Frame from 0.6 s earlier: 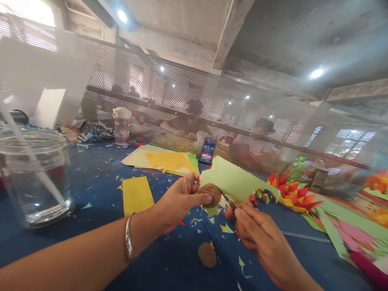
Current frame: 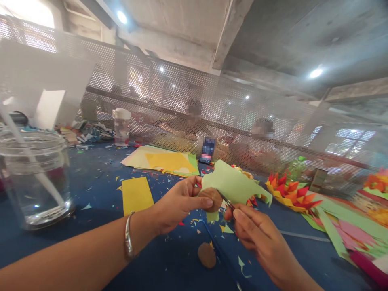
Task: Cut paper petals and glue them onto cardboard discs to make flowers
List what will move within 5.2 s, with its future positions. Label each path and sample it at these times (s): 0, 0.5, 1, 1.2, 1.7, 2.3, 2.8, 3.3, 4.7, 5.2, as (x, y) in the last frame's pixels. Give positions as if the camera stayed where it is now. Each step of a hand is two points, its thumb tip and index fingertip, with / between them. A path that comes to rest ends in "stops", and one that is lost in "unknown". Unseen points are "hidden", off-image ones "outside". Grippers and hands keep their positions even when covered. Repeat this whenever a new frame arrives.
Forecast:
small scissors: (231, 206) (231, 208) (229, 204) (231, 207) (232, 209) (239, 206) (234, 207) (233, 207) stops
light green paper sheet: (232, 184) (231, 187) (221, 195) (224, 196) (225, 198) (227, 192) (232, 186) (243, 193) (231, 199) (226, 203)
ridged brown cardboard disc: (210, 200) (209, 201) (209, 205) (212, 212) (213, 215) (219, 204) (208, 190) (214, 197) (212, 197) (212, 200)
left hand: (217, 203)/(210, 186) (214, 206)/(207, 186) (213, 211)/(208, 189) (217, 219)/(213, 192) (221, 223)/(215, 195) (229, 208)/(230, 203) (215, 191)/(216, 191) (222, 200)/(216, 212) (219, 202)/(218, 206) (220, 206)/(219, 206)
right hand: (236, 209)/(231, 224) (234, 210)/(232, 226) (230, 210)/(231, 224) (222, 213)/(222, 217) (223, 213)/(223, 218) (230, 207)/(228, 211) (241, 206)/(234, 225) (240, 206)/(236, 230) (238, 208)/(240, 232) (237, 209)/(242, 233)

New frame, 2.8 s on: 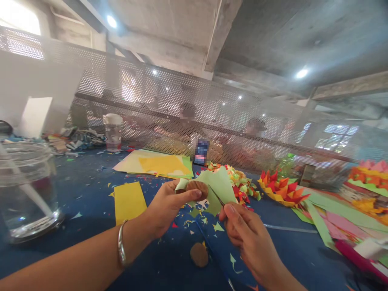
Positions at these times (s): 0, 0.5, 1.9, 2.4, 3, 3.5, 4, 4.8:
small scissors: (222, 205) (221, 206) (220, 206) (220, 207) (220, 205) (219, 213) (219, 209) (221, 208)
light green paper sheet: (218, 186) (226, 191) (216, 199) (213, 202) (201, 227) (206, 233) (205, 220) (193, 236)
ridged brown cardboard disc: (197, 191) (202, 197) (201, 197) (201, 200) (202, 204) (197, 212) (199, 208) (199, 205)
left hand: (203, 192)/(204, 191) (209, 200)/(204, 212) (207, 202)/(206, 206) (208, 206)/(208, 206) (208, 210)/(210, 211) (203, 221)/(197, 223) (204, 215)/(198, 215) (205, 214)/(203, 217)
right hand: (228, 204)/(223, 223) (227, 204)/(225, 227) (226, 207)/(228, 229) (225, 207)/(231, 230) (224, 208)/(229, 230) (222, 213)/(231, 236) (223, 209)/(231, 232) (226, 211)/(233, 232)

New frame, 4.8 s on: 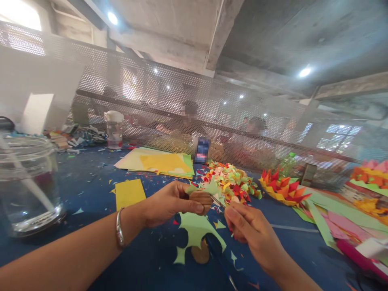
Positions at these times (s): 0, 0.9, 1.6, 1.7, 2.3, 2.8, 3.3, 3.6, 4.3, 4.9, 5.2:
ridged brown cardboard disc: (201, 202) (200, 205) (203, 218) (204, 221) (208, 205) (205, 202) (205, 204) (203, 204) (198, 211) (194, 212) (188, 214)
light green paper circle: (202, 190) (204, 193) (201, 204) (202, 206) (211, 191) (209, 188) (210, 191) (209, 194) hidden hidden hidden
left hand: (206, 211)/(204, 214) (204, 217)/(205, 216) (207, 233)/(206, 233) (210, 234)/(207, 237) (215, 203)/(216, 213) (212, 202)/(214, 211) (211, 203)/(211, 216) (210, 203)/(205, 216) (205, 216)/(198, 225) (202, 217)/(193, 224) (194, 219)/(195, 210)
right hand: (227, 208)/(234, 230) (225, 210)/(233, 232) (224, 207)/(228, 224) (217, 212)/(222, 222) (229, 202)/(227, 216) (227, 205)/(228, 225) (226, 206)/(230, 227) (225, 207)/(232, 229) (220, 212)/(230, 233) (220, 208)/(231, 230) (221, 205)/(229, 225)

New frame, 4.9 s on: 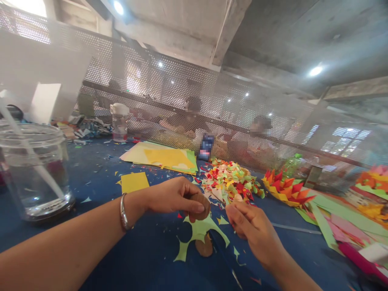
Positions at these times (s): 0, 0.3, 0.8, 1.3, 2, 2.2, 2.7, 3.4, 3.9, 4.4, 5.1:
small scissors: (224, 205) (226, 202) (225, 196) (233, 192) (238, 190) (235, 192) (224, 217) (231, 232) (235, 225) (240, 217) (217, 196)
light green paper sheet: (201, 229) (201, 229) (201, 229) (201, 229) (204, 204) (197, 165) (172, 164) (171, 161) stops
ridged brown cardboard disc: (200, 206) (193, 208) (177, 221) (157, 208) (153, 210) stops
yellow paper rectangle: (135, 184) (135, 184) (135, 184) (135, 184) (135, 184) (135, 184) (135, 184) (135, 184) (137, 195) (147, 182) (184, 222)
left hand: (210, 212)/(200, 218) (201, 213)/(201, 205) (177, 235)/(184, 214) (161, 208)/(173, 198) (200, 192)/(191, 189) (189, 161)/(182, 161) (164, 164)/(167, 150) (154, 181)/(156, 177) (143, 176)/(145, 169) (159, 158)/(165, 150) (212, 201)/(207, 182)
right hand: (227, 204)/(236, 225) (228, 201)/(234, 221) (230, 200)/(238, 219) (238, 195)/(247, 214) (240, 194)/(247, 211) (237, 196)/(244, 212) (218, 219)/(235, 231) (228, 235)/(240, 247) unknown

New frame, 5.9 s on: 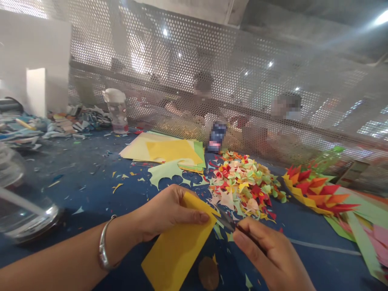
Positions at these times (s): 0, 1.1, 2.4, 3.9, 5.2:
small scissors: (234, 226) (229, 226) (225, 228) stops
yellow paper rectangle: (179, 245) (180, 245) (182, 256) (187, 263) (193, 266)
left hand: (212, 220)/(209, 222) (213, 224)/(210, 224) (218, 242)/(217, 237) (218, 231)/(217, 239) (220, 237)/(220, 243)

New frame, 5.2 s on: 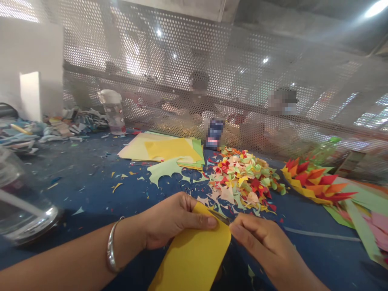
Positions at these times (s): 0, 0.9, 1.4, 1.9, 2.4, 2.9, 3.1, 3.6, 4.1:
small scissors: (226, 220) (224, 223) (220, 226) (219, 228) (228, 217) (231, 215) (229, 218) (226, 228) (220, 248)
yellow paper rectangle: (193, 254) (194, 256) (192, 263) (189, 267) (151, 226) (140, 205) stops
thin yellow paper strip: hidden hidden hidden hidden hidden hidden (224, 214) (195, 194) (209, 223)
left hand: (220, 227)/(220, 233) (223, 235)/(221, 241) (226, 242)/(223, 248) (227, 248)/(221, 252) (185, 203)/(179, 208) (210, 217)/(215, 186) (217, 243)/(231, 208) (196, 177)/(199, 178) (214, 205)/(203, 177)
right hand: (232, 224)/(247, 248) (229, 226)/(246, 250) (226, 227)/(243, 252) (225, 230)/(243, 255) (236, 223)/(252, 250) (241, 222)/(255, 251) (237, 227)/(250, 250) (222, 233)/(236, 248) (218, 258)/(232, 263)

